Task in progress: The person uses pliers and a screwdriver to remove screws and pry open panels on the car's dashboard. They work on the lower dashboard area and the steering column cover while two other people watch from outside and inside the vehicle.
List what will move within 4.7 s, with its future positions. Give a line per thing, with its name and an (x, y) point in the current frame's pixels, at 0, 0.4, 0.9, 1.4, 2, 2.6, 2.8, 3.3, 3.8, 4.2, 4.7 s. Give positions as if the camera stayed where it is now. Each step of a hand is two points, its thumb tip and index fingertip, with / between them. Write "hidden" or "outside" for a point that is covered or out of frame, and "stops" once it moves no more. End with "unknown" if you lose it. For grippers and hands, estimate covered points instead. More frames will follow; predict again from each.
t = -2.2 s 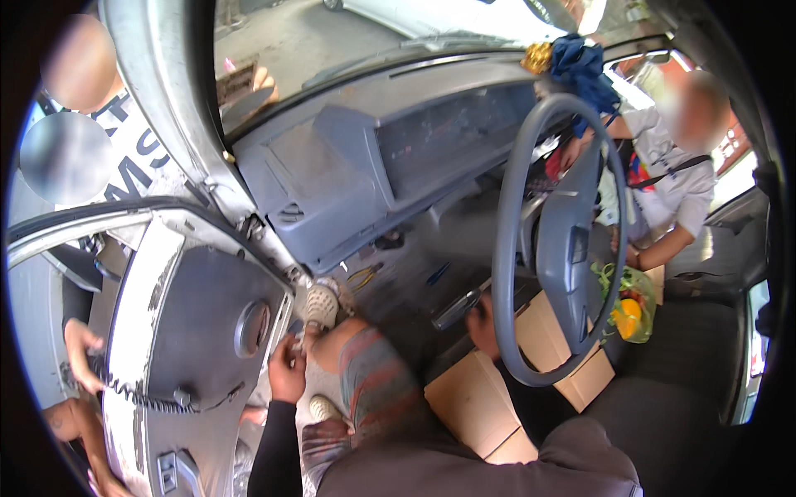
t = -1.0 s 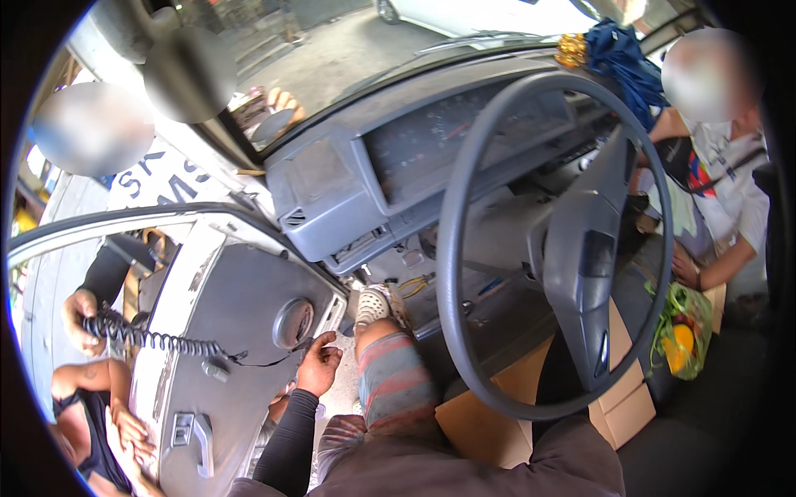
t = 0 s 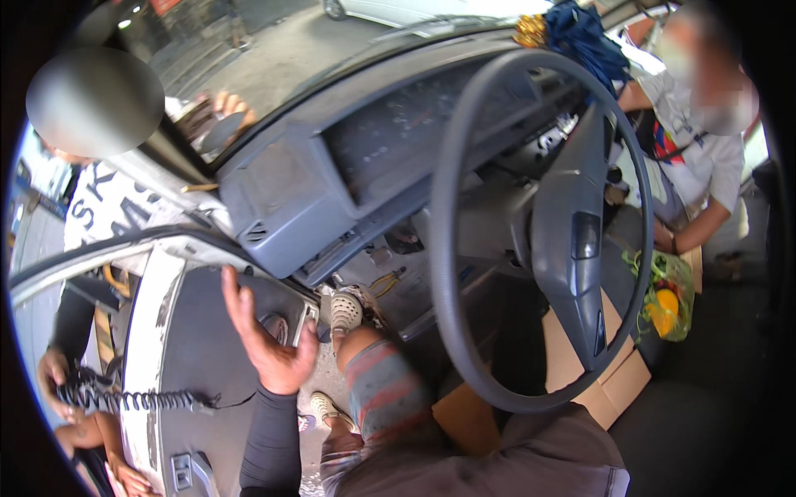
blue-handled screwdriver: hidden hidden hidden hidden (402, 252) (461, 187) (460, 184) (472, 178) (445, 168) (460, 197) (452, 179)
left hand: (306, 316)/(242, 280) (313, 251)/(277, 199) (309, 261)/(270, 213) (314, 262)/(287, 202) (322, 262)/(304, 224) (363, 167)/(373, 131) (370, 170)/(381, 130) (369, 172)/(379, 131) (384, 180)/(397, 139) (397, 171)/(402, 137) (355, 126)/(372, 107)
right hand: (428, 315)/(433, 291) (425, 281)/(430, 265) (408, 280)/(412, 266) (394, 288)/(390, 268) (383, 283)/(395, 257) (402, 210)/(431, 194) (402, 207)/(431, 192) (411, 204)/(441, 187) (420, 208)/(431, 186) (438, 215)/(445, 190) (417, 224)/(437, 196)

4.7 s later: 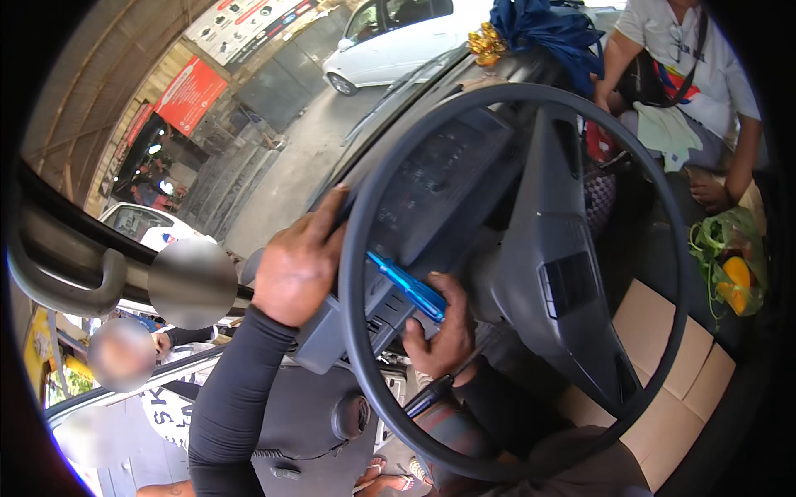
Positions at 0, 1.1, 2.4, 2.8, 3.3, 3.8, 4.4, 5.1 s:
blue-handled screwdriver: (400, 281) (430, 259) (426, 288) (426, 288) (435, 424) (425, 458) (640, 364) (640, 297)
left hand: (337, 242)/(346, 219) (383, 214)/(369, 182) (365, 229)/(359, 205) (362, 221)/(356, 206) (355, 227)/(349, 208) (419, 453)/(402, 425) (412, 444)/(406, 428) (338, 411)/(331, 404)
right hand: (415, 311)/(426, 279) (449, 296)/(466, 261) (441, 308)/(448, 284) (426, 317)/(446, 299) (449, 438)/(443, 421) (423, 470)/(407, 449) (630, 391)/(634, 385) (645, 279)/(642, 273)

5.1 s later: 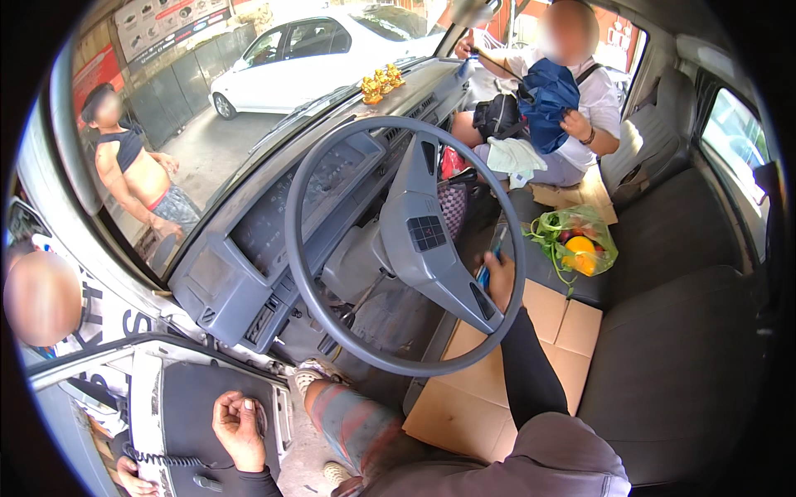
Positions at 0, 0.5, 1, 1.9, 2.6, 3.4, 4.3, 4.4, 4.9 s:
blue-handled screwdriver: (486, 271) (533, 209) (436, 166) (347, 158) (341, 166) (347, 165) (342, 165) (345, 165) (360, 175)
left hand: (247, 400)/(238, 395) (243, 362)/(231, 350) (242, 420)/(236, 423) (323, 160)/(322, 163) (323, 152)/(325, 157) (328, 150)/(329, 155) (335, 153)/(335, 156) (337, 153)/(336, 156) (344, 155)/(345, 154)
right hand: (487, 256)/(485, 254) (546, 237)/(541, 210) (439, 178)/(437, 165) (377, 174)/(373, 170) (381, 180)/(377, 183) (385, 183)/(384, 186) (377, 185)/(374, 191) (377, 184)/(378, 183) (389, 187)/(385, 178)

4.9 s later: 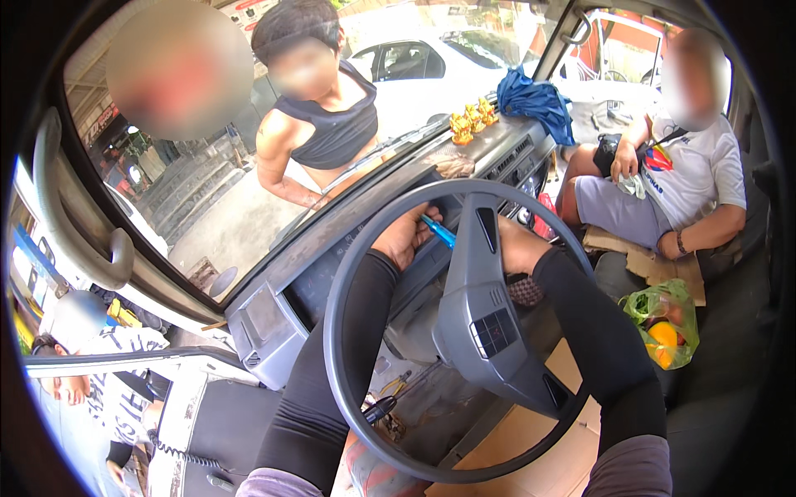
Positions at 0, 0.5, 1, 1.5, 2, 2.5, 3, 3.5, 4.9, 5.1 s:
blue-handled screwdriver: (442, 232) (439, 234) (436, 234) (438, 229) (441, 232) (442, 224) (445, 221) (445, 231) (460, 242) (516, 252)
left hand: (426, 206)/(428, 205) (420, 206)/(428, 205) (417, 204)/(424, 201) (413, 194)/(422, 194) (408, 193)/(415, 193) (407, 193)/(412, 189) (409, 194)/(414, 191) (409, 197)/(415, 193) (398, 196)/(409, 197) (395, 215)/(406, 219)
right hand: (472, 252)/(469, 239) (464, 247)/(459, 242) (463, 255)/(460, 242) (466, 254)/(465, 239) (467, 250)/(461, 237) (466, 246)/(463, 240) (465, 239)/(464, 231) (467, 253)/(464, 237) (513, 260)/(511, 247) (522, 262)/(525, 245)

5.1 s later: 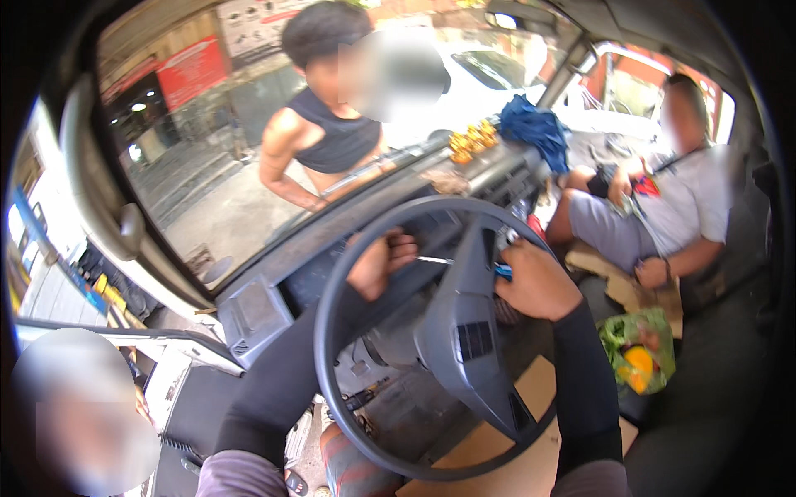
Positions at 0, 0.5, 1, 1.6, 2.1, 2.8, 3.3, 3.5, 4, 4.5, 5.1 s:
blue-handled screwdriver: (495, 268) (623, 392) (540, 439) (499, 461) (530, 451) (522, 458) (530, 457) (509, 489) stops
gray instrument cluster cover: (348, 239) (348, 239) (348, 239) (348, 239) (348, 239) (348, 239) (348, 239) (332, 232) (346, 237) (350, 235) (371, 115)
left hand: (385, 224)/(394, 230) (360, 454)/(362, 452) (434, 449)/(443, 452) (277, 390)/(287, 381) (271, 300)/(285, 298) (432, 174)/(439, 170) (358, 233)/(348, 199) (294, 286)/(289, 253) (300, 285)/(299, 255) (294, 283)/(300, 250) (323, 181)/(330, 139)
right hand: (500, 279)/(505, 263) (598, 399)/(606, 396) (541, 437)/(541, 432) (512, 458)/(516, 449) (530, 455)/(543, 441) (524, 468)/(540, 450) (524, 467)/(542, 451) (567, 411)/(587, 387) (411, 194)/(401, 188) (436, 192)/(423, 177) (504, 86)/(485, 57)

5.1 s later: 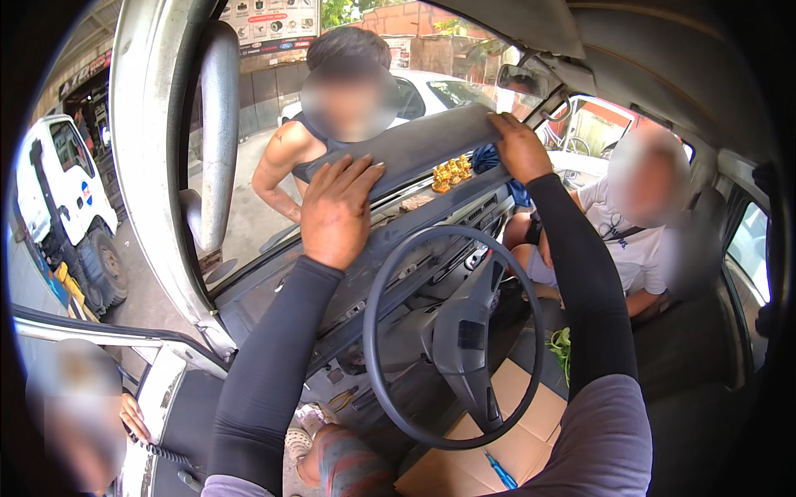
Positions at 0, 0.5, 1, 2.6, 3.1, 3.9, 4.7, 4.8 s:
blue-handled screwdriver: (499, 470) (499, 470) (499, 470) (492, 469) (508, 465) (389, 341) stops
gray instrument cluster cover: (404, 149) (580, 233) (585, 424) hidden hidden hidden hidden hidden
left hand: (364, 199)/(381, 166) (386, 230)/(382, 173) (313, 404)/(308, 388) (348, 430)/(342, 421) (394, 430)/(387, 422) (369, 331)/(380, 324) (363, 317)/(373, 316) (364, 316)/(374, 316)
right hand: (505, 140)/(495, 114) (663, 207)/(661, 180) (642, 368)/(625, 347) (480, 477)/(491, 453) (499, 471)/(511, 455) (413, 357)/(404, 337) (406, 329)/(406, 345) (399, 333)/(403, 349)

